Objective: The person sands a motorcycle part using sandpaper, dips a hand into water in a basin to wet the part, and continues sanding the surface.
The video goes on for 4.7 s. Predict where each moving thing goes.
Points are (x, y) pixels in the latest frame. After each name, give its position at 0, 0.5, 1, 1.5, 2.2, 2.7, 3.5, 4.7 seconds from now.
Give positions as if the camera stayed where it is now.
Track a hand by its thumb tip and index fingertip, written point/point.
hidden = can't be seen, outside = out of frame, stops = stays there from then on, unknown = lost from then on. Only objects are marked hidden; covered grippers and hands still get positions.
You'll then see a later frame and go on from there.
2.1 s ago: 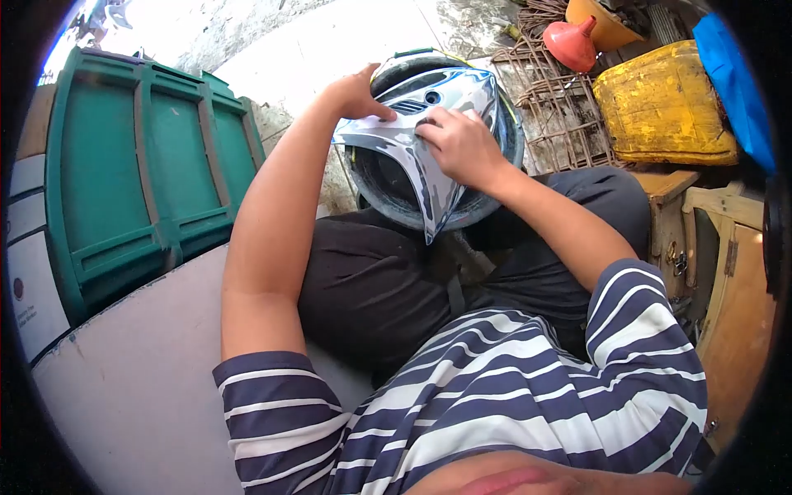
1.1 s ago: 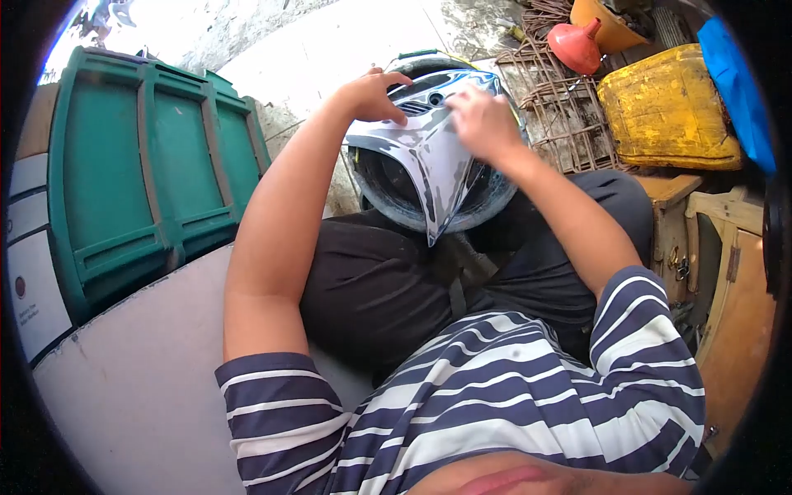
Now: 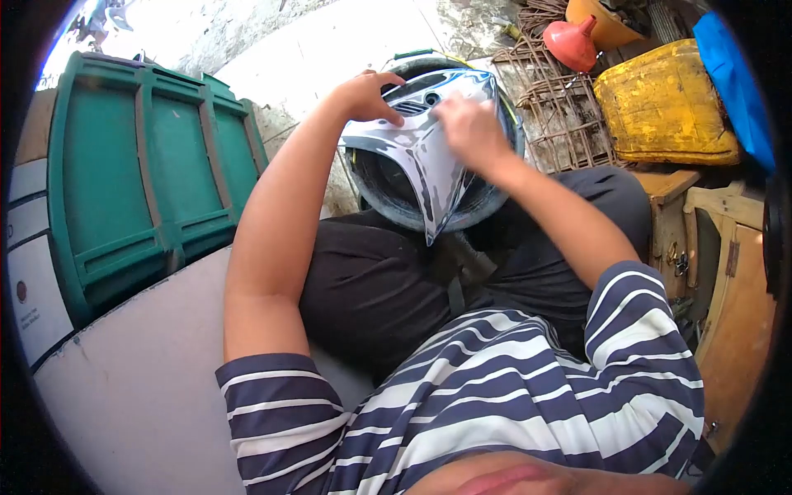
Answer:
right hand: (447, 119)/(441, 117) (440, 127)/(434, 120) (463, 99)/(453, 92) (443, 119)/(432, 113) (448, 116)/(438, 112) (439, 124)/(432, 121) (466, 123)/(475, 85) (433, 163)/(449, 116)

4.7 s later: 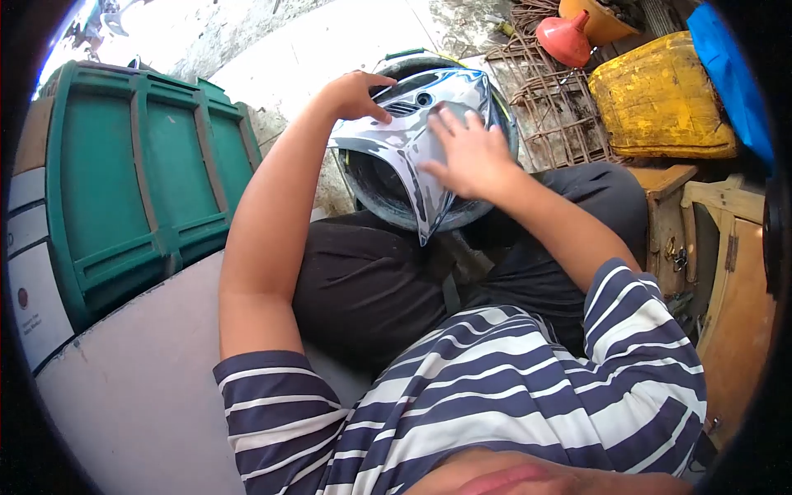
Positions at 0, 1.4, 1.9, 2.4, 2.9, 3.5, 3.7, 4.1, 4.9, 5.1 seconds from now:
right hand: (424, 163)/(440, 116) (447, 117)/(436, 95) (461, 93)/(452, 79) (450, 104)/(437, 93) (458, 97)/(445, 86) stops

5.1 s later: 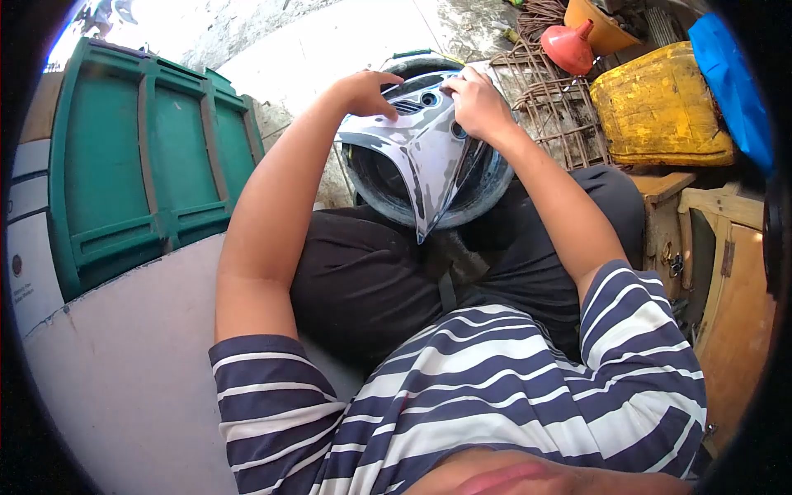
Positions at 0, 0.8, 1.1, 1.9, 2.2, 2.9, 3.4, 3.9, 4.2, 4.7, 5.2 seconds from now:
left hand: (394, 122)/(399, 83) (409, 128)/(400, 81) stops

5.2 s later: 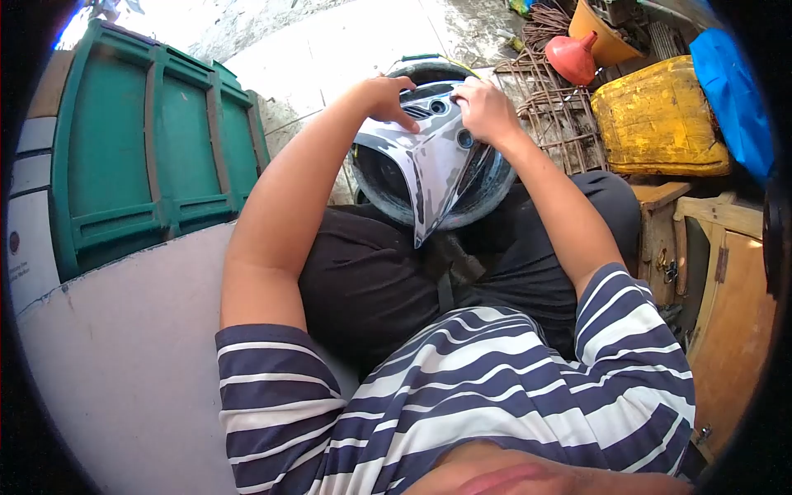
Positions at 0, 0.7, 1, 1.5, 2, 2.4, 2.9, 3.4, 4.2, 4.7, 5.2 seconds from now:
small piece of sandpaper: hidden hidden hidden hidden (457, 55) (451, 57) (439, 58) (448, 63) (454, 64) (463, 66) (463, 66)
left hand: (414, 134)/(413, 87) (414, 133)/(412, 85) (414, 133)/(413, 86) (413, 133)/(412, 86) (411, 133)/(413, 75) (412, 131)/(411, 68) (412, 130)/(408, 68) (412, 133)/(406, 78) (411, 129)/(406, 76) (416, 136)/(410, 86) (416, 148)/(374, 111)
right hand: (461, 97)/(458, 97) (461, 98)/(455, 97) (463, 98)/(459, 97) (460, 96)/(451, 84) (455, 58)/(450, 44) (456, 63)/(448, 49) (446, 60)/(440, 56) (447, 62)/(447, 46) (445, 70)/(452, 50) (481, 82)/(498, 78) (481, 124)/(482, 129)

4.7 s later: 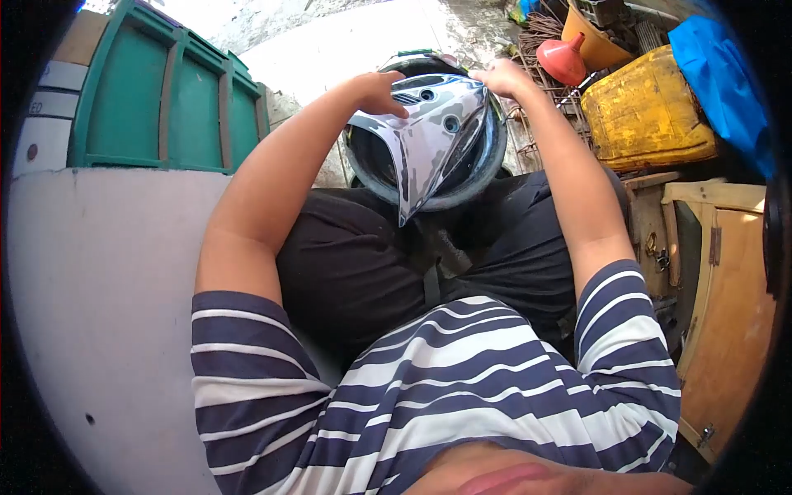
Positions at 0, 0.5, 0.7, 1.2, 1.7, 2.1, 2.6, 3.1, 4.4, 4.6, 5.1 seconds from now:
grey and white patchy motorcycle fairing: (418, 131) (420, 134) (418, 129) (420, 120) (419, 122) (421, 122) (415, 117) stops
left hand: (405, 118)/(403, 76) (404, 128)/(369, 97) (410, 116)/(385, 76) (404, 114)/(388, 82) (408, 120)/(388, 81) (411, 123)/(390, 81) (400, 122)/(388, 82) (392, 119)/(388, 82) (395, 118)/(388, 78) (394, 120)/(387, 80) (395, 122)/(396, 86)
right hand: (469, 74)/(486, 73) (468, 112)/(470, 119) (464, 116)/(463, 120) (464, 112)/(465, 113) (467, 114)/(463, 111) (469, 111)/(464, 101) (463, 108)/(459, 100) (466, 136)/(463, 139) (440, 151)/(437, 165) (456, 133)/(453, 149) (442, 52)/(434, 68)

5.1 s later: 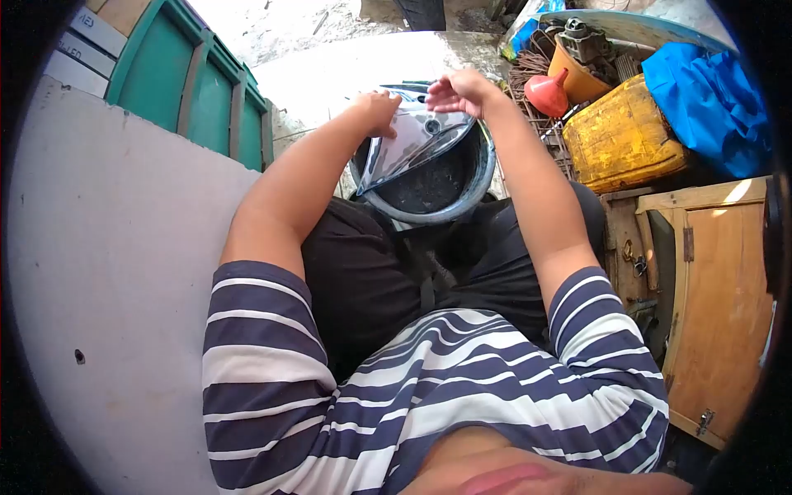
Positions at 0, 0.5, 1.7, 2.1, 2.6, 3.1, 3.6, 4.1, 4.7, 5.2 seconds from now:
left hand: (392, 137)/(396, 105) (386, 134)/(403, 109) (388, 109)/(362, 78) (389, 108)/(362, 71) (388, 108)/(362, 69) stops
right hand: (440, 76)/(431, 91) (445, 73)/(439, 85) (431, 181)/(431, 175) (437, 186)/(437, 187) (440, 184)/(439, 182) (428, 191)/(427, 199) (442, 163)/(448, 179) (448, 82)/(443, 93) (465, 183)/(455, 168) (417, 200)/(425, 208)

